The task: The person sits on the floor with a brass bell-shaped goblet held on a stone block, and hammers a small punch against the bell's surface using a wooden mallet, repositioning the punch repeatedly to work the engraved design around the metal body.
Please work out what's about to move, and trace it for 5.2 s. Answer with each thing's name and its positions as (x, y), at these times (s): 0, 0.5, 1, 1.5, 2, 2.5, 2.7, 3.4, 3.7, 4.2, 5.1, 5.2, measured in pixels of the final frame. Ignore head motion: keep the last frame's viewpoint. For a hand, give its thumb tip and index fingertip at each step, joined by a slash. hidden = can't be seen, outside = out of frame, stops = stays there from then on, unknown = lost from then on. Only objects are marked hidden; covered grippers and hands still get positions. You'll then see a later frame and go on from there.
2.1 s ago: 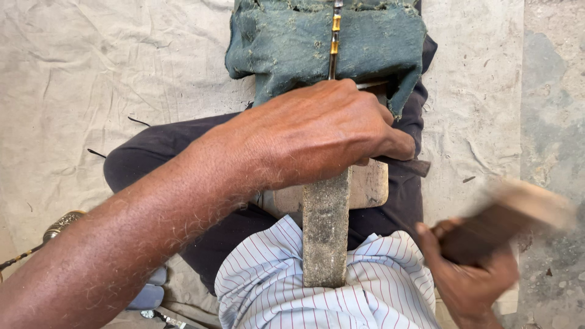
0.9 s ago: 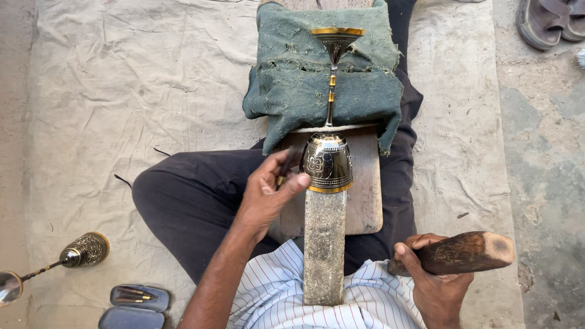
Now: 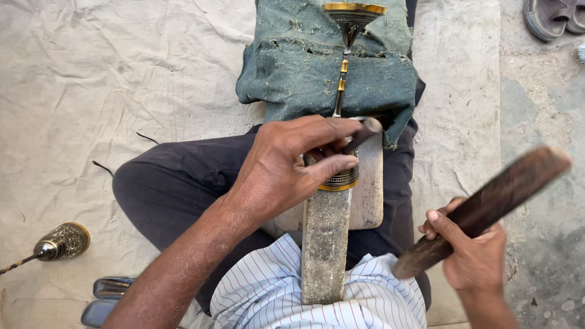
dark wooden mallet stick: (484, 210) (497, 191) (470, 171) (454, 130) (401, 86) (405, 78) (521, 57) (542, 194) (540, 118) (462, 86) (515, 87) (489, 68)
small steel punch: (358, 139) (383, 151) (374, 150) (340, 141) (295, 142) (317, 138) (332, 137) (340, 118) (324, 116) (325, 113) (353, 124) (346, 122)
left hand: (351, 166)/(362, 126) (361, 167)/(394, 136) (352, 166)/(375, 138) (341, 160)/(335, 123) (322, 153)/(302, 145) (336, 156)/(318, 133) (344, 158)/(329, 131) (348, 144)/(349, 108) (337, 145)/(327, 107) (340, 144)/(327, 108) (351, 152)/(351, 114) (348, 151)/(344, 114)
right hand: (434, 217)/(446, 211) (436, 220)/(454, 211) (460, 195)/(486, 186) (469, 151)/(493, 130) (453, 94)/(462, 63) (464, 101)/(446, 64) (480, 111)/(470, 71) (485, 190)/(510, 175) (488, 177)/(500, 155) (481, 131)/(485, 101) (500, 127)/(499, 95) (498, 124)/(487, 93)

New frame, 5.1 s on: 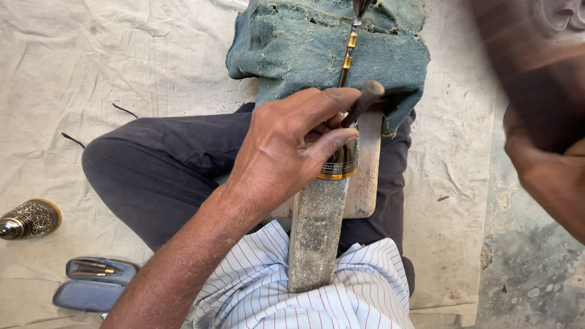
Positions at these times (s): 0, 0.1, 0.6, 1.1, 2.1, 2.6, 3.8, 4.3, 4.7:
dark wooden mallet stick: (535, 78) (511, 54) (529, 41) (387, 52) (582, 59) (553, 147) (450, 55) (565, 140) (495, 193)
small steel punch: (359, 107) (352, 104) (310, 117) (290, 121) (355, 111) (368, 96) (327, 96) (357, 95) (388, 113)
left hand: (354, 139)/(359, 96) (351, 138)/(350, 95) (332, 135)/(314, 107) (322, 130)/(302, 124) (358, 141)/(350, 103) (363, 129)/(370, 78) (342, 126)/(329, 88) (351, 131)/(355, 87) (364, 141)/(386, 106)
right hand: (513, 120)/(516, 85) (512, 117)/(504, 82) (532, 105)/(531, 79) (503, 98)/(440, 59) (494, 114)/(496, 82) (496, 173)/(520, 130) (518, 81)/(530, 76) (505, 122)/(530, 81) (437, 227)/(456, 211)

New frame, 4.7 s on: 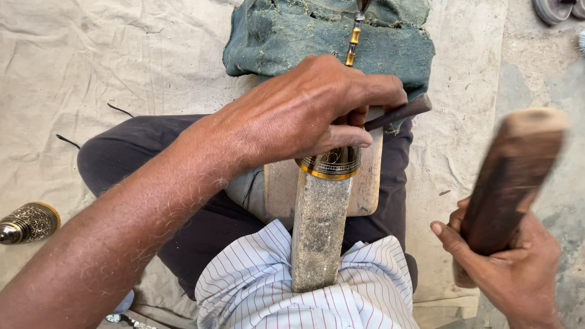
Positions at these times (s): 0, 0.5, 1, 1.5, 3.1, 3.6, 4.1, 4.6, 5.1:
dark wooden mallet stick: (501, 192) (488, 208) (536, 177) (423, 202) (401, 222) (401, 222) (401, 222) (395, 203) (476, 185)
small steel punch: (395, 115) (398, 161) (389, 127) (387, 172) (272, 170) (176, 147) (189, 138) (249, 125) (421, 100)
left hand: (370, 144)/(393, 108) (370, 158)/(404, 152) (362, 148)/(389, 114) (356, 158)/(393, 161) (289, 173)/(284, 158) (196, 145)/(188, 141) (204, 141)/(197, 137) (270, 148)/(262, 123) (403, 127)/(423, 86)
right hand: (442, 227)/(461, 211) (448, 227)/(472, 221) (473, 218)/(490, 211) (414, 231)/(438, 222) unknown

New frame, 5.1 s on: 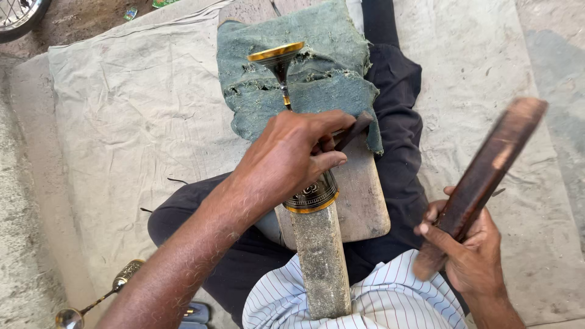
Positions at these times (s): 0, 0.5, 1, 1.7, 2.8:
dark wooden mallet stick: (478, 187) (426, 175) (448, 152) (449, 202) (441, 125)
small steel punch: (352, 133) (371, 147) (365, 141) (368, 164) (336, 133)
left hand: (343, 160)/(351, 121) (354, 141)/(371, 134) (332, 153)/(362, 132) (352, 165)/(377, 155) (332, 156)/(332, 126)
right hand: (426, 232)/(447, 198) (414, 222)/(421, 200) (432, 204)/(437, 182) (392, 230)/(407, 217) (456, 177)/(455, 131)

